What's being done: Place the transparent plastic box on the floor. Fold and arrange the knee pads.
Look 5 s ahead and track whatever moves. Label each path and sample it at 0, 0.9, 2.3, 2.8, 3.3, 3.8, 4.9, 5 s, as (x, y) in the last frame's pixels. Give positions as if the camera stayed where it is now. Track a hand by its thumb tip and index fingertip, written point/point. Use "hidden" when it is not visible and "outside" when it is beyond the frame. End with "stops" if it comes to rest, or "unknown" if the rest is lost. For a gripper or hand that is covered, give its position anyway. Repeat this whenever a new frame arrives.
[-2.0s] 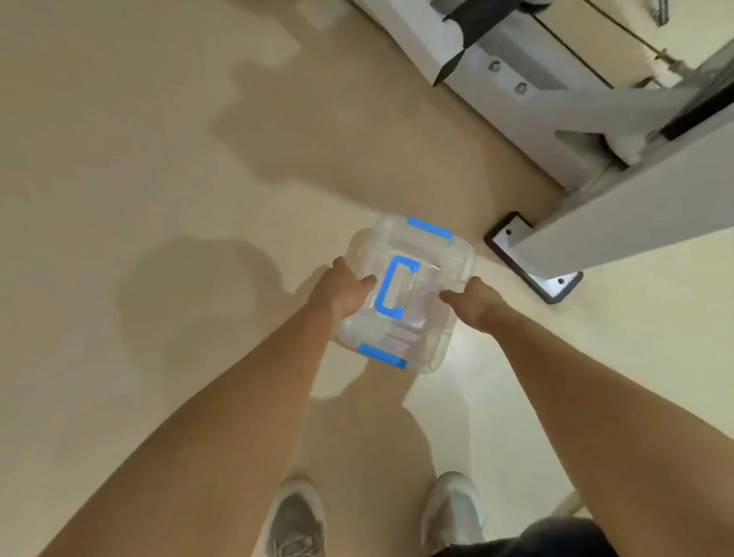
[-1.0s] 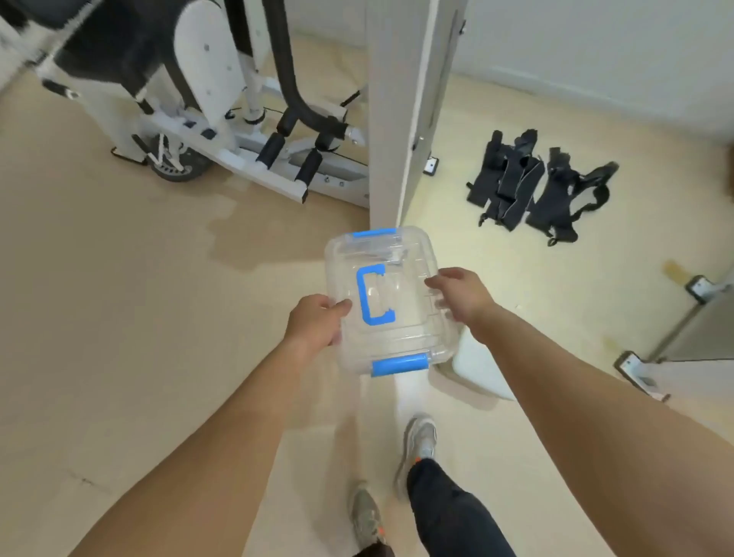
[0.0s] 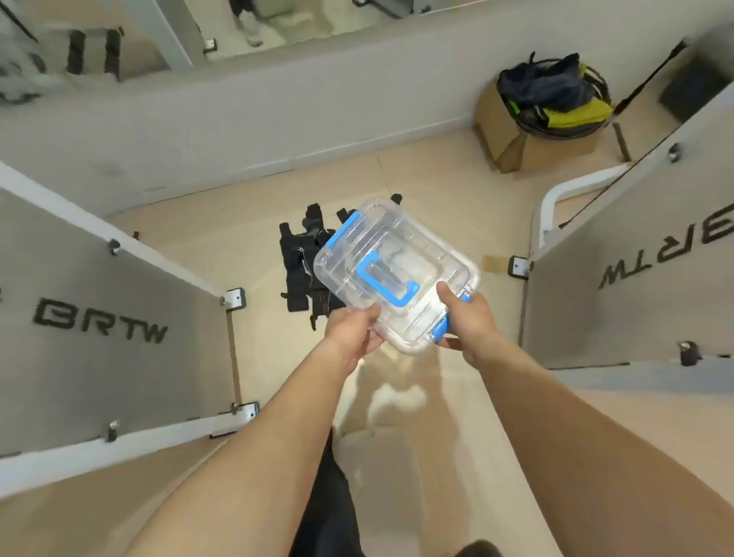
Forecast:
transparent plastic box with blue handle: (396, 274) (446, 238) (461, 228) stops
black wrap with yellow XUEYING logo: (396, 233) (396, 233) (400, 245) (393, 255) (381, 261) (368, 272) (347, 278) (350, 282)
left hand: (381, 312)/(380, 310) (422, 234)/(415, 230) (367, 258)/(370, 257) (376, 246)/(377, 247) (383, 254)/(386, 256) (368, 267)/(371, 268) (326, 248)/(328, 248) (329, 252)/(332, 252)
right hand: (436, 284)/(439, 293) (466, 234)/(473, 236) (395, 251)/(397, 247) (392, 247)/(391, 241) (382, 283)/(384, 284) (375, 260)/(375, 257) (361, 242)/(362, 234) (374, 242)/(372, 235)

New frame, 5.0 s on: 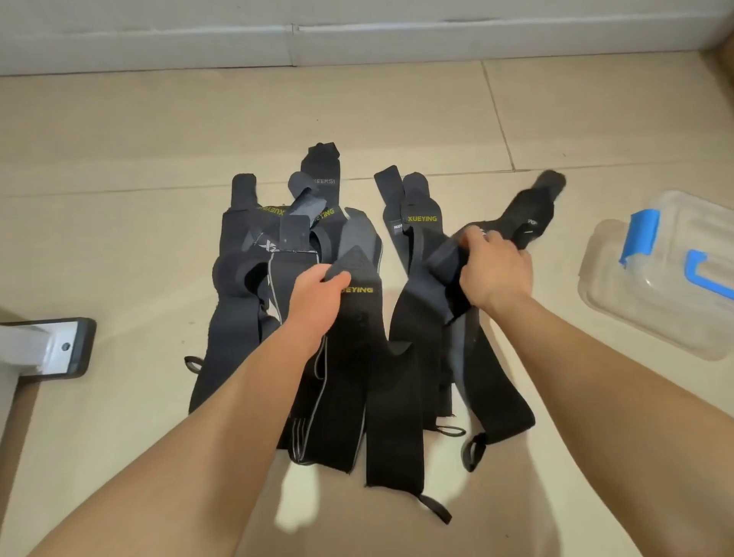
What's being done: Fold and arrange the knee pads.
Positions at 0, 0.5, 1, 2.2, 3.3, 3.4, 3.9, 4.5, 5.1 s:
black wrap with yellow XUEYING logo: (378, 350) (380, 364) (389, 343) (446, 369) (483, 451) (514, 550) (488, 530) outside outside
second black wrap with yellow XUEYING logo: (421, 276) (422, 269) (441, 290) hidden hidden hidden hidden hidden hidden
black wrap with white XTEP logo: (459, 255) (488, 274) stops
left hand: (342, 271)/(351, 272) (341, 288)/(348, 289) (378, 266)/(386, 262) unknown
right hand: (473, 266)/(467, 246) (409, 240)/(443, 244) (431, 258)/(435, 248) unknown

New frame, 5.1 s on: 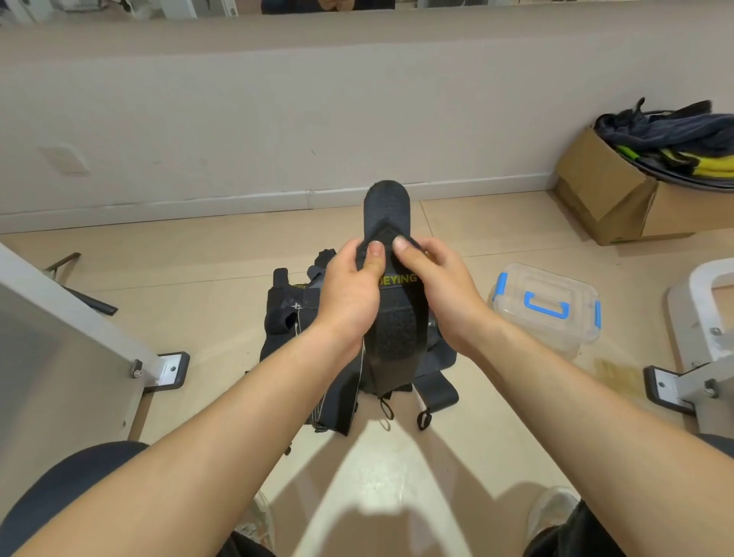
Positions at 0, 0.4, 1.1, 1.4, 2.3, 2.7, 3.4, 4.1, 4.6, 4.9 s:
black wrap with yellow XUEYING logo: (395, 316) (409, 318) (489, 365) (507, 382) (471, 383) (483, 380) (491, 362) stops
second black wrap with yellow XUEYING logo: (395, 316) (409, 318) (489, 365) (507, 382) (471, 383) (483, 380) (491, 362) stops
black wrap with white XTEP logo: (423, 329) (423, 329) (423, 329) (423, 329) (423, 329) (423, 329) (416, 331) (409, 346) (393, 356) (368, 365)
black wrap with ANCYO label: hidden hidden (440, 315) (440, 315) (440, 315) (440, 315) (440, 315) (430, 327) (422, 336) (404, 339)
left hand: (382, 231)/(388, 239) (376, 233)/(392, 247) (508, 392)/(508, 395) (490, 472)/(491, 465) (468, 439)/(460, 434) (456, 439)/(457, 438) (391, 352)/(386, 321) (384, 397)/(397, 392) (395, 341)/(395, 336) (361, 348)/(363, 348)
right hand: (393, 245)/(389, 248) (405, 307)/(399, 299) (518, 328)/(524, 311) (541, 312)/(550, 297) (483, 370)/(492, 353) (479, 448)/(479, 415) (432, 330)/(440, 329) (411, 314)/(411, 311) (426, 335)/(427, 324) (404, 336)/(412, 333)

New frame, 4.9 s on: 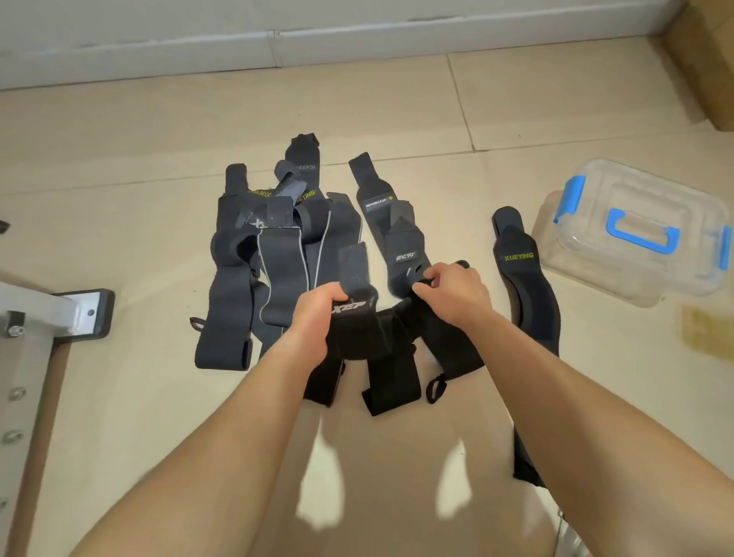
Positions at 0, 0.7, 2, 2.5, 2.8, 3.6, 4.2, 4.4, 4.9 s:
black wrap with white XTEP logo: (358, 325) (343, 326) (330, 321) (313, 309) (314, 305) (336, 302) (438, 457) (417, 492) (408, 502)
second black wrap with white XTEP logo: (232, 264) (232, 264) (233, 257) (247, 273) (252, 284) (267, 292) (349, 335) (337, 381) (393, 421)
black wrap with ANCYO label: (413, 273) (422, 291) (429, 290) stops
left hand: (348, 298)/(351, 295) (332, 292)/(331, 287) (225, 281)/(229, 282) (249, 259)/(247, 252) (243, 285)/(232, 250) (237, 262)/(246, 242) (324, 297)/(371, 273) (309, 334)/(361, 324) (303, 362)/(384, 322)
right hand: (415, 279)/(426, 270) (441, 291)/(450, 278) (324, 288)/(321, 297) (308, 276)/(300, 282) (316, 264)/(313, 269) (338, 248)/(333, 246) (470, 311)/(440, 289) (466, 326)/(418, 314) (438, 342)/(410, 340)

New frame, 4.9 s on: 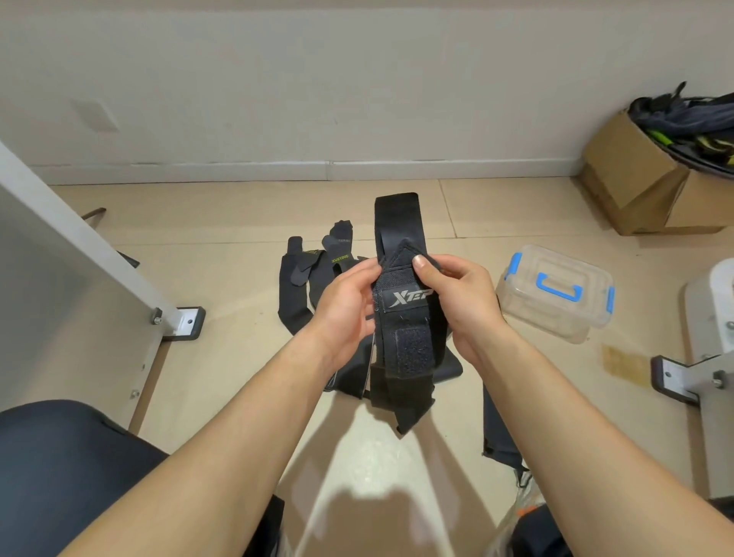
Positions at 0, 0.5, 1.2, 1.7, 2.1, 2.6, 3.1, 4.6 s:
black wrap with white XTEP logo: (407, 322) (409, 328) (437, 301) (538, 277) (533, 306) (486, 317) (470, 311) (439, 301)
second black wrap with white XTEP logo: (401, 322) (409, 328) (437, 301) (538, 277) (533, 306) (486, 317) (470, 311) (439, 301)
black wrap with ANCYO label: (423, 317) (423, 317) (423, 317) (423, 317) (423, 317) (423, 317) (423, 311) (392, 309)
left hand: (379, 266)/(402, 261) (394, 270)/(405, 271) (420, 301)/(428, 300) (470, 395)/(468, 385) (452, 409)/(438, 415) (459, 431)/(452, 408) (449, 334)/(445, 332) (399, 350)/(386, 322)
right hand: (416, 258)/(409, 262) (412, 257)/(431, 262) (447, 217)/(434, 226) (565, 195)/(556, 187) (565, 233)/(559, 228) (501, 272)/(497, 268) (475, 271)/(471, 270) (397, 303)/(398, 286)

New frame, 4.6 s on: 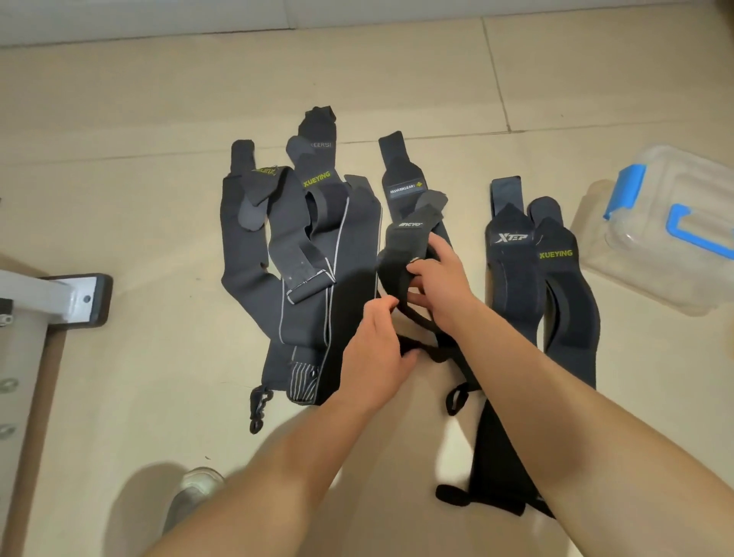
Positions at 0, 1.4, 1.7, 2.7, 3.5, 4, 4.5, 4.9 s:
black wrap with ANCYO label: (404, 270) (460, 252) (473, 273) (417, 431) (340, 350) (332, 350) (336, 357) (342, 357)
dark grey wrap with white label and yellow emblem: (405, 198) (428, 208) (436, 237) (428, 246) stops
grey wrap with frayed end: (300, 270) (300, 270) (300, 270) (300, 270) (269, 285) (246, 257) (269, 314) (274, 307)
grey wrap with yellow XUEYING logo: (245, 264) (245, 264) (245, 264) (245, 264) (245, 264) (249, 210) (262, 229) (262, 229)
left hand: (415, 349)/(395, 302) (435, 249)/(428, 219) (430, 231)/(430, 219) (286, 352)/(285, 352) (253, 242)/(250, 263) (261, 289)/(251, 271) (314, 355)/(323, 357) (265, 311)/(233, 287)
right hand: (413, 267)/(414, 235) (484, 226)/(469, 207) (495, 252)/(476, 233) (380, 348)/(354, 343) (314, 277)/(307, 278) (321, 273)/(318, 279) (315, 280)/(306, 285) (303, 288)/(298, 286)

